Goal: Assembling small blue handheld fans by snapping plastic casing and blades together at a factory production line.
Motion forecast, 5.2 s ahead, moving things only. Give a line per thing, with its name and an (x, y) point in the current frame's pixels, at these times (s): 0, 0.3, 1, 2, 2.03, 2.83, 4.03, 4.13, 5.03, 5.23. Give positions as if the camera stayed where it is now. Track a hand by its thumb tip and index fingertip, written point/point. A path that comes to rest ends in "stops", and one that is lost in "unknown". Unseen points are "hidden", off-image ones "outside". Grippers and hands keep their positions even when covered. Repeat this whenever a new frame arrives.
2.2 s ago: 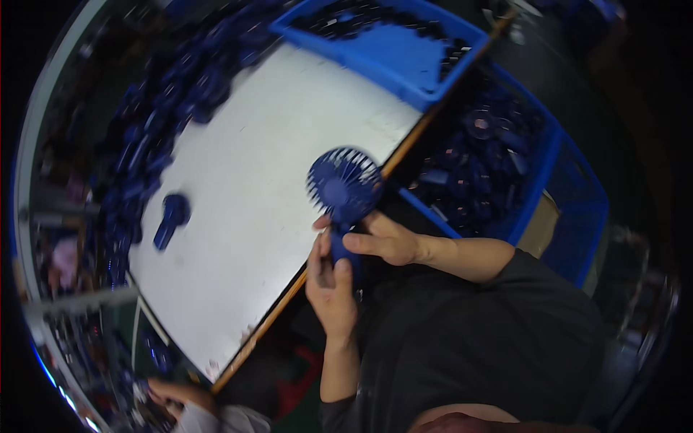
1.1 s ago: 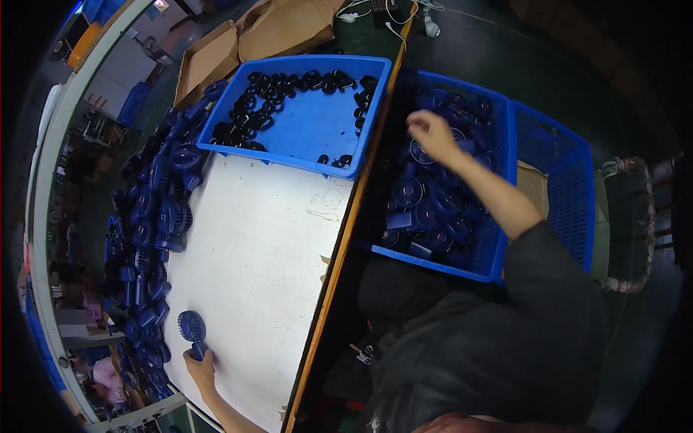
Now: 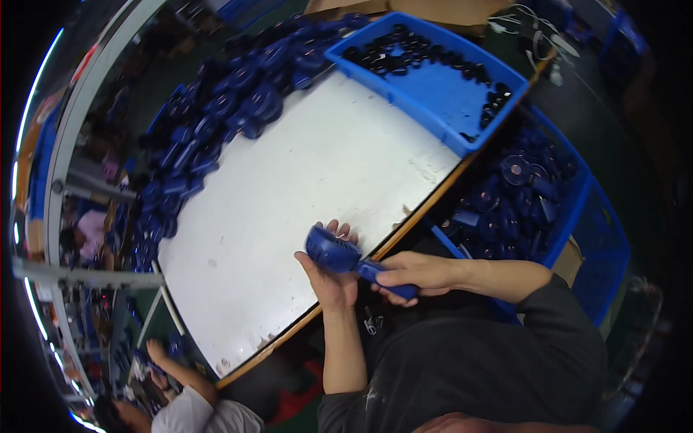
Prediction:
blue handheld fan: (352, 260) (356, 255) (317, 245) (301, 279) (301, 278) (364, 241) (527, 169) (530, 165) hidden hidden
black plastic clip: hidden hidden hidden (336, 272) (334, 270) (379, 261) hidden hidden hidden hidden
left hand: (291, 255)/(323, 226) (322, 241)/(364, 226) (368, 264)/(361, 251) (344, 279)/(339, 264) (347, 281)/(343, 266) (378, 282)/(339, 245) (426, 281)/(423, 264) (424, 280)/(420, 265) (369, 295)/(362, 274) (308, 277)/(298, 257)
right hand: (378, 277)/(372, 288) (372, 296)/(373, 263) (473, 69)/(472, 68) (350, 275)/(342, 267) (348, 275)/(339, 266) (369, 285)/(353, 260) (517, 202)/(531, 187) (527, 195)/(540, 180) (487, 218)/(486, 211) (459, 234)/(455, 229)

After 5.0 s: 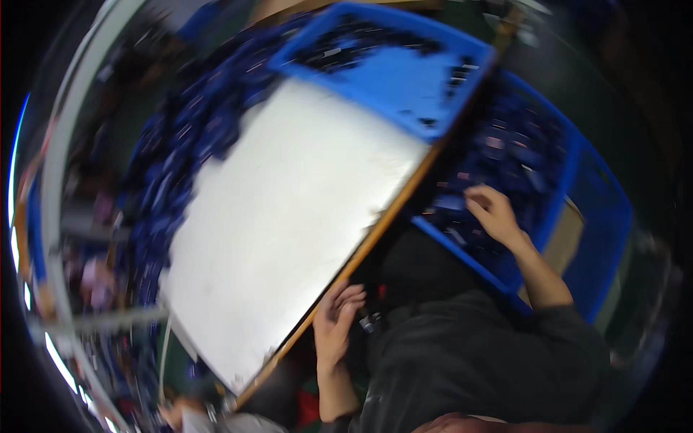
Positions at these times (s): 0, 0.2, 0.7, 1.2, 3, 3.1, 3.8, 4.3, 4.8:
blue handheld fan: hidden hidden hidden hidden (265, 284) (266, 283) (272, 281) (277, 282) (280, 284)
black plastic clip: hidden hidden hidden hidden hidden hidden (309, 265) (294, 277) (278, 289)
left hand: (352, 302)/(345, 280) (291, 291)/(280, 272) (177, 222)/(167, 225) (171, 205)/(167, 206) (309, 304)/(301, 288) (311, 300)/(304, 285) (314, 277)/(307, 267) (268, 282)/(294, 253) (265, 302)/(312, 270)
right hand: (473, 203)/(471, 195) (442, 224)/(438, 219) (423, 235)/(419, 233) (413, 245)/(409, 241) (377, 60)/(373, 55) (378, 56)/(374, 52) (318, 278)/(314, 263) (301, 286)/(278, 276) (294, 284)/(271, 279)

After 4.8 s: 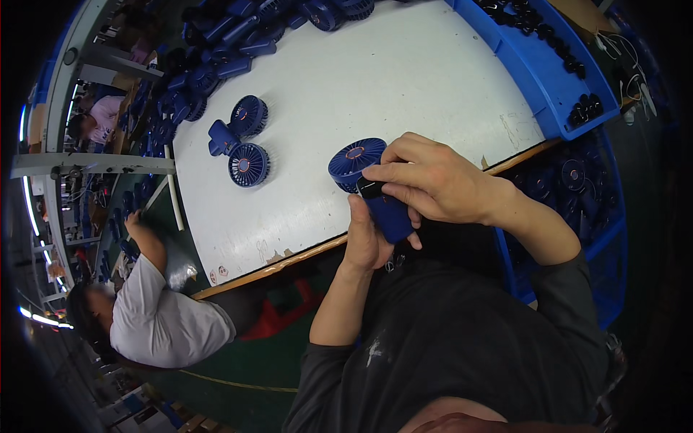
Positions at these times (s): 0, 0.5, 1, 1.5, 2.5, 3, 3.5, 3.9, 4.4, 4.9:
blue handheld fan: (370, 184) (377, 170) (581, 185) (576, 190) hidden hidden hidden hidden hidden hidden
blue handheld fan: hidden hidden (248, 48) (242, 48) (401, 173) (410, 203) (406, 181) (380, 183) (368, 176) (373, 169)
left hand: (337, 197)/(406, 185) (412, 194)/(406, 163) (250, 43)/(219, 39) (245, 41)/(232, 39) (408, 225)/(395, 190) (384, 192)/(384, 166) (433, 240)/(440, 207) (420, 234)/(417, 215) (417, 216)/(414, 199) (426, 191)/(422, 169)
right hand: (392, 190)/(372, 172) (399, 218)/(402, 168) (572, 206)/(582, 200) (577, 220)/(577, 217) (549, 186)/(545, 176) (430, 251)/(433, 226) (544, 63)/(543, 59) (567, 71)/(565, 67) (571, 55)/(577, 47) (445, 192)/(429, 172)

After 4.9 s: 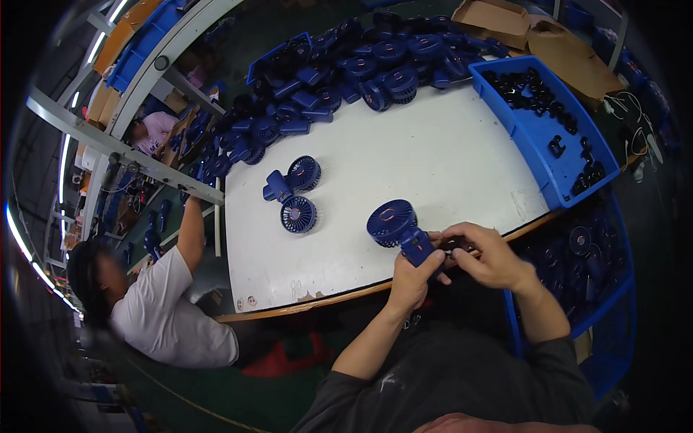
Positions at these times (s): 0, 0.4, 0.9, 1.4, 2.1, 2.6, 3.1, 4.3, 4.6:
blue handheld fan: (402, 233) (391, 247) (407, 250) (454, 239) (522, 296) hidden hidden hidden hidden
blue handheld fan: (292, 206) (292, 206) (292, 206) (292, 206) (299, 218) (461, 288) (467, 252) (493, 285) (492, 288)
black plastic clip: (453, 246) (438, 238) (406, 250) hidden hidden hidden hidden hidden hidden
left hand: (442, 252)/(440, 235) (435, 265)/(427, 248) (404, 257)/(436, 253) (458, 257)/(433, 212) (276, 227)/(251, 223) (438, 283)/(418, 248) (464, 285)/(471, 255) (451, 304)/(461, 290) (452, 291)/(471, 279)
right hand: (457, 252)/(446, 237) (439, 249)/(441, 249) (423, 256)/(409, 238) (440, 284)/(437, 251) (528, 317)/(540, 295) (471, 312)/(480, 282) (489, 267)/(486, 257) (465, 307)/(471, 284) (467, 315)/(477, 292)

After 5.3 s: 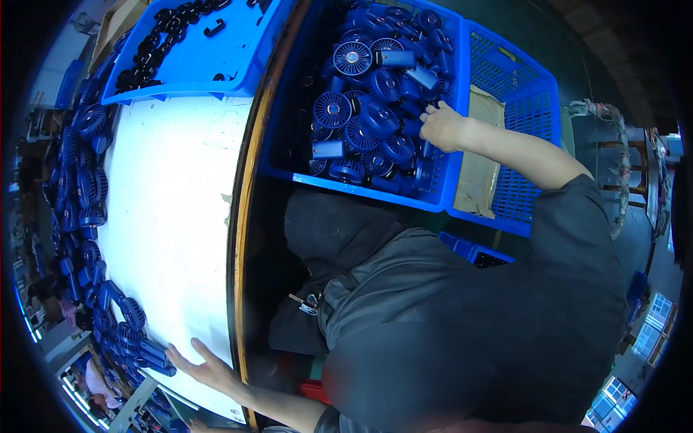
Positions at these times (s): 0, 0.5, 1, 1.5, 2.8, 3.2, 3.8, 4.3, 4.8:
blue handheld fan: (144, 350) (144, 350) (135, 342) (147, 341) (178, 345) (206, 314) (228, 298) (391, 173) hidden
black plastic clip: (214, 28) (214, 28) (214, 28) (214, 28) (151, 125) hidden hidden hidden hidden
left hand: (189, 342)/(167, 346) (171, 332)/(163, 345) (151, 334)/(146, 349) (199, 340)/(180, 340) (241, 322)/(215, 294) (249, 317)/(239, 290) (266, 301)/(264, 259) (245, 308)/(207, 288) (170, 345)/(162, 357)
right hand: (445, 139)/(433, 133) (375, 226)/(363, 214) (346, 255)/(330, 240) (260, 324)/(245, 299) (172, 136)/(147, 122) (261, 311)/(239, 298) (293, 305)/(262, 279) (411, 190)/(413, 171) (393, 190)/(388, 169)

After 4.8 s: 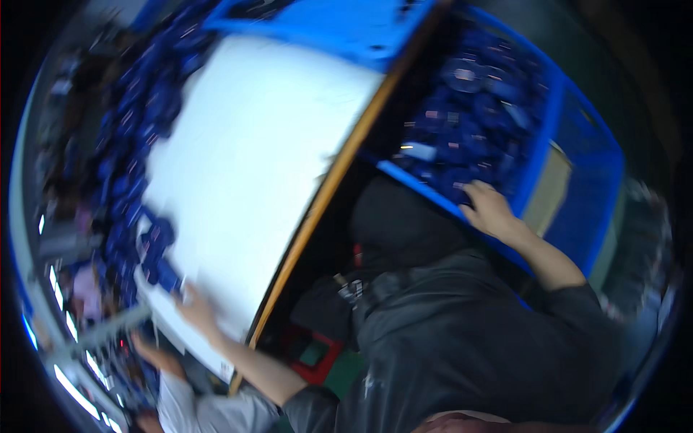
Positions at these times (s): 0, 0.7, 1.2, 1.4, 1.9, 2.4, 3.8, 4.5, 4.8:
blue handheld fan: (160, 266) (138, 278) (237, 305) (232, 289) (229, 293) (243, 272) (314, 238) (468, 192) (468, 192)
blue handheld fan: (152, 280) (152, 280) (152, 280) (152, 280) (152, 280) (152, 280) (152, 280) (144, 297) (239, 293)
black plastic clip: hidden hidden hidden hidden hidden (285, 207) (340, 251) hidden hidden
left hand: (187, 282)/(171, 290) (168, 268)/(172, 273) (233, 288)/(241, 263) (250, 295)/(278, 237) (301, 301)/(287, 282) (309, 252)/(284, 237) (310, 259)/(224, 231) (163, 294)/(158, 290) (257, 310)/(251, 279)
right hand: (466, 208)/(466, 187) (348, 284)/(329, 259) (308, 311)/(293, 286) (301, 294)/(298, 264) (407, 2)/(403, 1) (294, 187)/(273, 190) (331, 279)/(316, 255) (472, 201)/(475, 190) (360, 281)/(350, 246)

